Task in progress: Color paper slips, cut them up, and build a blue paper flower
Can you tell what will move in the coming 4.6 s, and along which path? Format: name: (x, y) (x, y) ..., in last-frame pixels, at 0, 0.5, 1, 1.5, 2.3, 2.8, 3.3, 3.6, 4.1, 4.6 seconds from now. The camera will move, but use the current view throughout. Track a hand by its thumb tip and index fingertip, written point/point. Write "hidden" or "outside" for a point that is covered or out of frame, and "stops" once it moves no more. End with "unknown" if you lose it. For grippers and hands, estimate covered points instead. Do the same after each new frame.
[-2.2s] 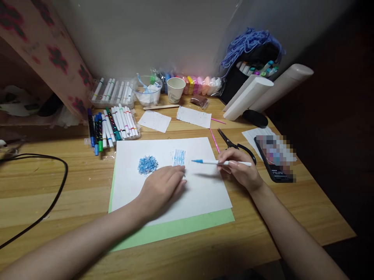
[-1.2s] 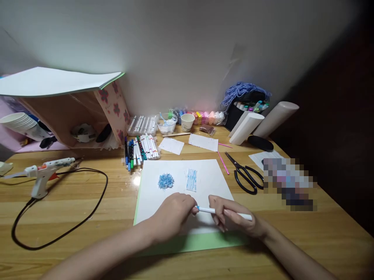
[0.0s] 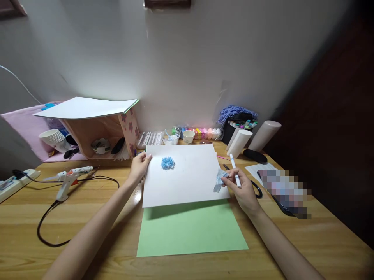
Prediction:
white marker with blue tip: (235, 170) (226, 174) (216, 174) (225, 169) stops
white marker cap: (231, 157) (224, 161) (215, 162) (225, 157) (222, 161) stops
blue-striped paper slip: (220, 180) (213, 187) (205, 190) (198, 189) (196, 185) (198, 187) (198, 186) (203, 184) (199, 185) (199, 185)
large white paper sheet: (183, 174) (180, 151) (182, 156) stops
blue paper flower: (168, 163) (170, 145) (172, 150) stops
left hand: (154, 154)/(153, 156) (158, 137)/(155, 135) (184, 169)/(184, 169) (194, 187)/(192, 194) (194, 184)/(192, 191) (196, 185)/(194, 193) (195, 186)/(193, 187) (203, 196)/(200, 196) (198, 192)/(197, 195) (196, 187)/(195, 192)
right hand: (222, 177)/(231, 178) (215, 183)/(221, 183) (206, 184)/(212, 185) (215, 180)/(219, 180) (225, 182)/(225, 181) (202, 188)/(203, 192) (201, 188)/(203, 192) (201, 188)/(202, 192) (200, 190)/(202, 193) (203, 188)/(205, 191)

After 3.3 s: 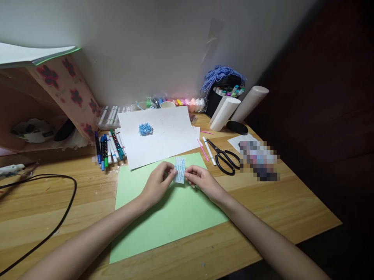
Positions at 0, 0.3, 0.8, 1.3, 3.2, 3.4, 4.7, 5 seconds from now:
white marker with blue tip: (209, 151) (209, 151) (209, 151) (209, 151) hidden (213, 174) (199, 163) (187, 156)
white marker cap: (205, 140) (205, 140) (205, 140) (205, 140) (155, 200) (168, 203) (174, 198) (172, 198)
left hand: (176, 171)/(174, 173) (185, 183)/(181, 182) (179, 178)/(178, 182) (177, 173)/(176, 179) (161, 200)/(157, 214) (168, 205)/(166, 205) (175, 201)/(172, 200) (173, 199)/(171, 201)

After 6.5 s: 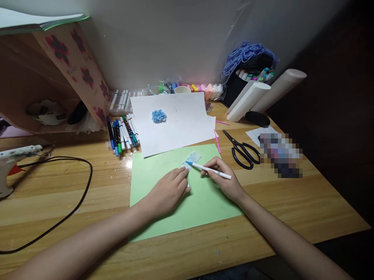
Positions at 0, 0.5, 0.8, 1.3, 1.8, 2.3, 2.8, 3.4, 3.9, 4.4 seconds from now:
white marker with blue tip: (209, 170) (211, 166) (214, 164) (208, 170) (214, 162) (221, 159) (209, 174) (206, 171) stops
right hand: (206, 169)/(206, 169) (209, 165)/(209, 166) (211, 162)/(211, 163) (207, 169)/(207, 169) (212, 161)/(212, 162) (219, 158)/(218, 159) (209, 177)/(206, 173) (206, 171)/(203, 169) stops

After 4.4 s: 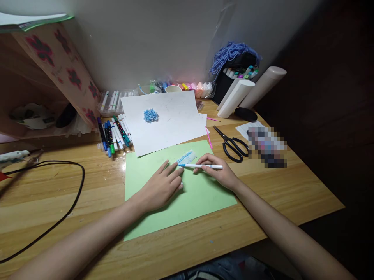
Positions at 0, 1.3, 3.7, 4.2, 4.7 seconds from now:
white marker with blue tip: (200, 166) (211, 164) (218, 161) (202, 154) (204, 156)
white marker cap: (182, 184) (182, 185) (178, 177) stops
left hand: (182, 187)/(178, 185) (182, 186)/(179, 185) (177, 179)/(178, 178) stops
right hand: (200, 166)/(198, 165) (211, 163)/(208, 162) (216, 189)/(201, 195) (201, 152)/(195, 152) (204, 157)/(197, 156)

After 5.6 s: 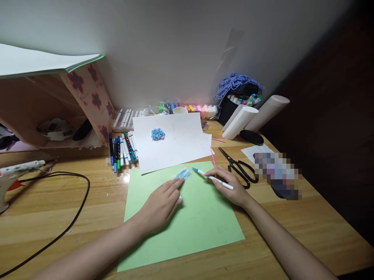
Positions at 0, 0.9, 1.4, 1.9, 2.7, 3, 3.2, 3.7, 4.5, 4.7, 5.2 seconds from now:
white marker with blue tip: (213, 179) (197, 188) (195, 187) (199, 185) (199, 186) (203, 181) (197, 187) (195, 181) (202, 176) (205, 174) (196, 187)
white marker cap: (180, 198) (178, 197) (179, 197) (170, 184) hidden hidden hidden hidden hidden hidden hidden
left hand: (181, 200)/(179, 201) (177, 198)/(175, 198) (179, 198)/(177, 198) (170, 186)/(172, 185) (172, 180)/(173, 175) (172, 180)/(172, 175) (172, 180)/(172, 175) (172, 180)/(173, 174) (172, 181)/(173, 174) (172, 180)/(173, 174) (170, 176)/(173, 175)
right hand: (213, 179)/(205, 178) (199, 191)/(192, 187) (197, 190)/(191, 184) (200, 188)/(194, 183) (200, 189)/(194, 184) (203, 184)/(198, 180) (197, 189)/(191, 183) (196, 184)/(190, 179) (202, 176)/(198, 173) (204, 174)/(201, 171) (196, 188)/(190, 185)

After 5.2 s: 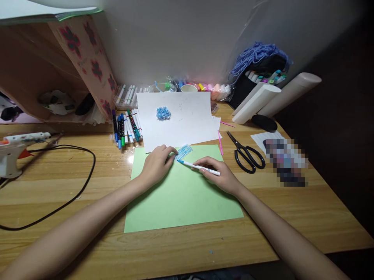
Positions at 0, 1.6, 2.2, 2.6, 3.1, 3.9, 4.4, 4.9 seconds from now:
white marker with blue tip: (200, 167) (202, 167) (201, 165) (202, 163) (203, 164) (235, 142) (229, 140) (229, 140)
white marker cap: hidden hidden hidden hidden (176, 157) (229, 126) (228, 132) (228, 132)
blue-striped paper slip: (183, 152) (183, 152) (183, 152) (183, 152) (183, 152) (181, 153) (189, 156) (209, 160)
left hand: (174, 156)/(176, 155) (174, 156)/(176, 155) (173, 156)/(176, 155) (167, 152)/(172, 146) (174, 160)/(181, 156) (179, 161)/(179, 154) (184, 157)/(183, 161) (216, 152)/(210, 154)
right hand: (200, 168)/(194, 166) (202, 167)/(197, 165) (201, 165)/(196, 163) (203, 163)/(198, 161) (205, 165)/(199, 163) (228, 149)/(225, 144) (216, 155)/(214, 146) (215, 157)/(213, 154)

